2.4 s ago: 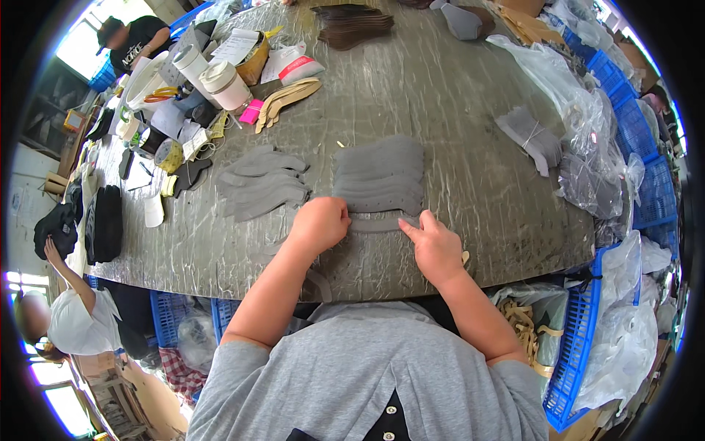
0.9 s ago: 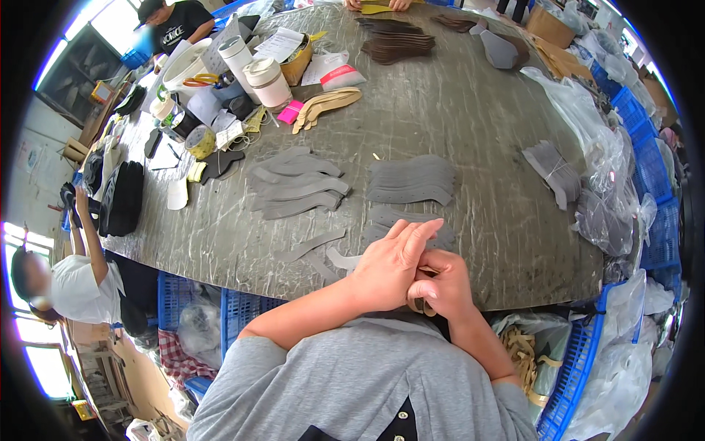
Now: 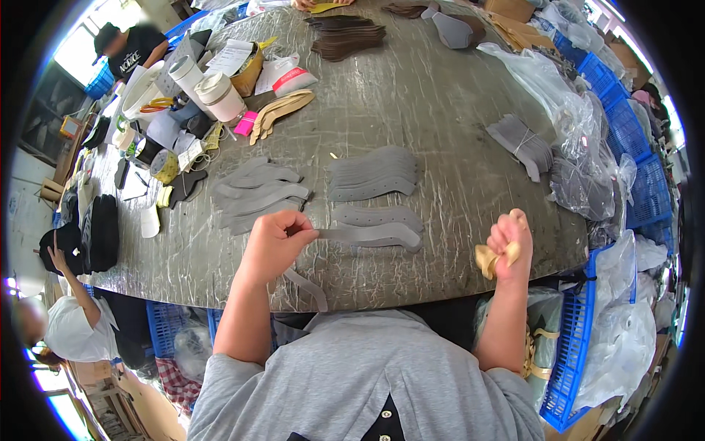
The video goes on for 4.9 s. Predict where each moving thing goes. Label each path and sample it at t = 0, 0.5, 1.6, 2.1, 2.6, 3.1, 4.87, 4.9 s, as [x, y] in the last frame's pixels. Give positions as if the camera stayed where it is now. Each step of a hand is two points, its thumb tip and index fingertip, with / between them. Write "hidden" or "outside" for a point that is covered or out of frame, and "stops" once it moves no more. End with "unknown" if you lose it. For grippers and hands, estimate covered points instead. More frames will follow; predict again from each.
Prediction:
gray curved adhesive strip: hidden hidden hidden hidden [307, 266] [308, 269] [367, 234] [368, 232]
gray perforated shoe piece: [377, 245] [377, 245] [373, 229] hidden hidden hidden hidden hidden
tan backing paper: [491, 258] [433, 273] [453, 268] [407, 293] [392, 304] [391, 303] hidden hidden
left hand: [314, 234]/[310, 234] [337, 237]/[332, 236] [339, 232]/[333, 229] [278, 220]/[257, 196] [408, 293]/[390, 214] [404, 292]/[389, 216] [319, 232]/[315, 227] [321, 232]/[317, 227]
right hand: [505, 215]/[504, 212] [418, 242]/[423, 238] [404, 251]/[389, 240] [400, 246]/[390, 242] [366, 276]/[367, 260] [364, 273]/[368, 262] [405, 243]/[413, 239] [405, 240]/[413, 237]

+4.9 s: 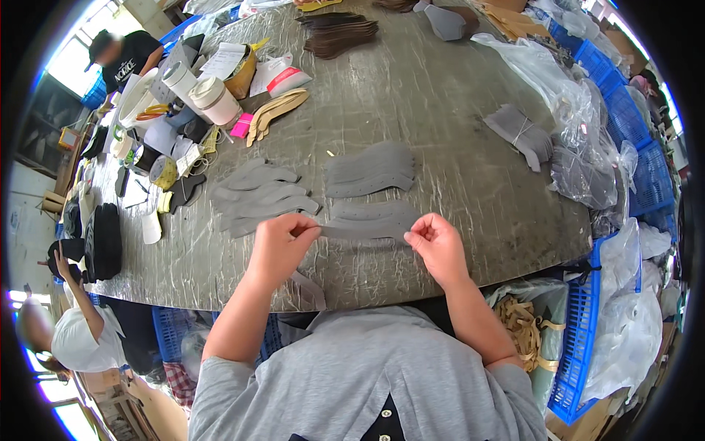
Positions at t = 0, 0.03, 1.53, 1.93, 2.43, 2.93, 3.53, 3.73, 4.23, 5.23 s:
gray curved adhesive strip: [366, 232] [366, 230] [368, 230] [368, 229] [347, 219] hidden hidden hidden hidden hidden
gray curved adhesive strip: hidden hidden hidden hidden hidden hidden [310, 255] [310, 260] [316, 265] [362, 276]
gray perforated shoe piece: [372, 239] [372, 239] [372, 239] [360, 223] [337, 217] hidden hidden hidden hidden hidden
left hand: [317, 232]/[313, 227] [319, 231]/[316, 227] [331, 228]/[326, 226] [332, 228]/[326, 226] [302, 223]/[296, 221] [279, 199]/[274, 198] [416, 287]/[397, 200] [417, 290]/[396, 200] [402, 290]/[395, 201] [347, 262]/[393, 203]
right hand: [404, 239]/[413, 234] [404, 236]/[413, 232] [407, 237]/[412, 234] [408, 237]/[405, 230] [391, 248]/[385, 223] [368, 273]/[367, 228] [373, 265]/[378, 254] [372, 265]/[376, 254] [371, 265]/[375, 261] [372, 259]/[371, 261]

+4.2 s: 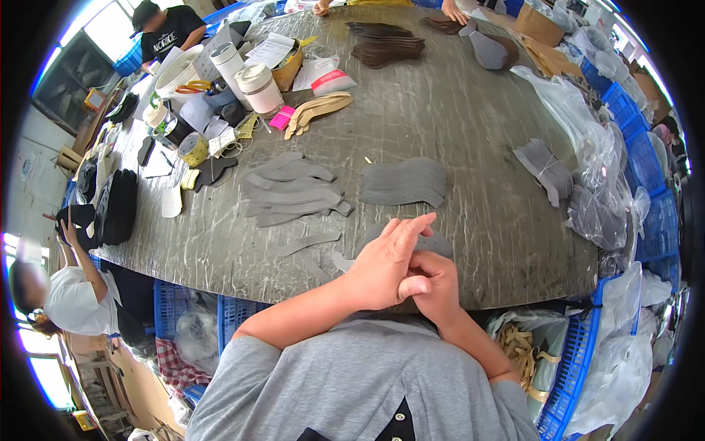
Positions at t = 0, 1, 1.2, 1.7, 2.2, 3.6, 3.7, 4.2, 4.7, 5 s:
gray curved adhesive strip: [346, 265] [391, 281] [397, 271] [411, 239] [403, 251] hidden hidden hidden hidden hidden
gray curved adhesive strip: hidden hidden hidden hidden hidden hidden hidden [346, 265] [362, 269] [372, 271]
tan backing paper: hidden hidden hidden [465, 244] [453, 287] hidden hidden hidden hidden hidden
left hand: [430, 298]/[430, 215] [388, 264]/[429, 217] [402, 224]/[413, 219] [362, 236]/[359, 234] [360, 247]/[355, 245] [282, 214]/[268, 194] [309, 224]/[291, 194] [430, 294]/[426, 225] [384, 244]/[412, 209] [407, 283]/[418, 211]
right hand: [397, 272]/[401, 269] [400, 267]/[398, 269] [425, 255]/[424, 255] [505, 232]/[505, 234] [440, 255]/[447, 251] [432, 260]/[431, 250] [411, 263]/[410, 254] [394, 269]/[397, 269] [391, 259]/[393, 257] [391, 267]/[396, 263]

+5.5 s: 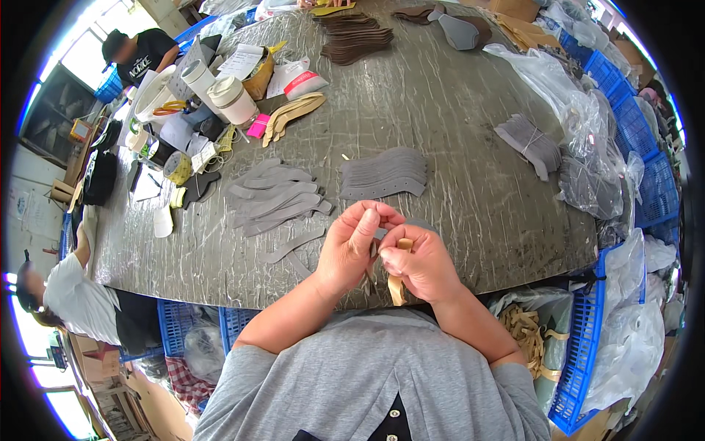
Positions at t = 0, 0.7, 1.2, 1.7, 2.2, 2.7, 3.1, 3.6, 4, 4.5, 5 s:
gray curved adhesive strip: [371, 270] [371, 269] [373, 279] [395, 264] [363, 235] [351, 250] [352, 268] stops
tan backing paper: [397, 281] hidden hidden [399, 250] [448, 236] [480, 253] [408, 271] [397, 281] [396, 289] [408, 275] [394, 280]
left hand: [369, 210]/[392, 212] [372, 209]/[383, 211] [377, 213]/[390, 215] [367, 254]/[378, 249] [327, 248]/[335, 246] [328, 261]/[332, 257] [323, 284]/[326, 276] [324, 286]/[325, 279] [324, 283]/[326, 277] stops
right hand: [383, 253]/[387, 250] [375, 260]/[376, 257] [381, 253]/[381, 256] [400, 239]/[388, 240] [480, 214]/[474, 214] [486, 222]/[491, 218] [404, 273]/[406, 268] [396, 282]/[396, 279] [395, 286]/[394, 284] [404, 274]/[407, 268] [395, 277]/[393, 276]

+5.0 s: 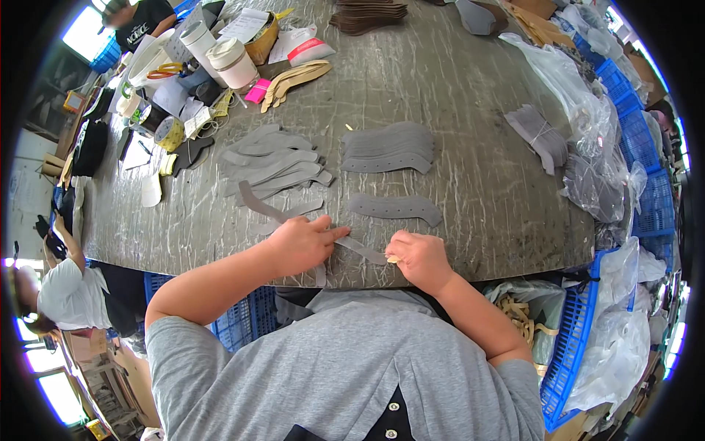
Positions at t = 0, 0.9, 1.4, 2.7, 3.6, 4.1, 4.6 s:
gray curved adhesive strip: [349, 243] [354, 234] [396, 219] [389, 210] [374, 208] [362, 191] hidden
gray perforated shoe piece: [394, 207] [394, 207] [394, 207] [394, 207] [380, 202] [367, 187] hidden
left hand: [317, 254]/[316, 250] [337, 233]/[337, 227] [352, 221]/[349, 216] [357, 206]/[350, 205] [355, 205]/[348, 202] [321, 195]/[309, 191] [268, 182]/[256, 174]
right hand: [394, 256]/[392, 255] [511, 332]/[515, 325] [442, 237]/[447, 228] [432, 217]/[439, 211] [414, 230]/[393, 213] [439, 212]/[437, 203] [376, 191]/[385, 149]

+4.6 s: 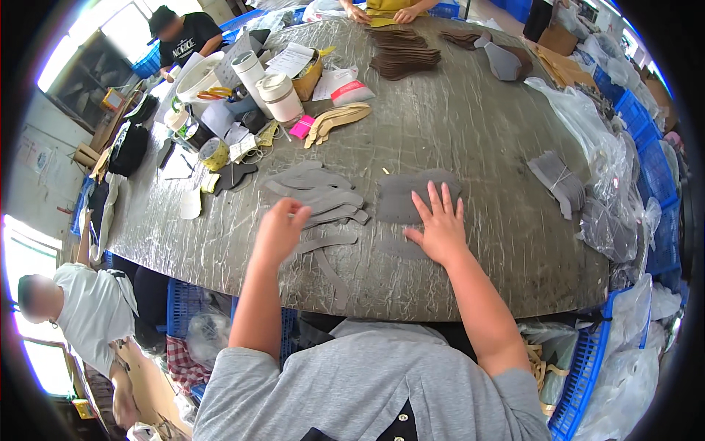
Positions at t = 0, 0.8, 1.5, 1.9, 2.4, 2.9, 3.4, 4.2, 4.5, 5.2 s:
gray curved adhesive strip: hidden [365, 257] [411, 286] [417, 263] [420, 270] [419, 264] [418, 265] [404, 263] [414, 264] hidden
gray perforated shoe piece: [403, 248] [403, 248] [403, 248] [403, 248] [403, 248] [403, 248] [403, 248] [420, 259] [427, 258] hidden
tan backing paper: hidden hidden hidden [477, 253] [482, 310] [471, 271] [467, 270] [481, 296] [499, 307] [476, 280]
left hand: [308, 215]/[296, 206] [450, 305]/[445, 222] [426, 242]/[428, 229] [394, 272]/[403, 268] [375, 261]/[371, 259] [384, 258]/[379, 256] [384, 258]/[377, 256] [387, 259]/[379, 256] [387, 256]/[381, 254] [381, 254]/[365, 221]
right hand: [406, 232]/[416, 193] [412, 278]/[418, 267] [438, 256]/[431, 253] [500, 243]/[496, 248] [480, 276]/[481, 267] [456, 270]/[463, 268] [455, 271]/[462, 267] [437, 283]/[419, 265] [458, 287]/[447, 269] [421, 268]/[420, 249]

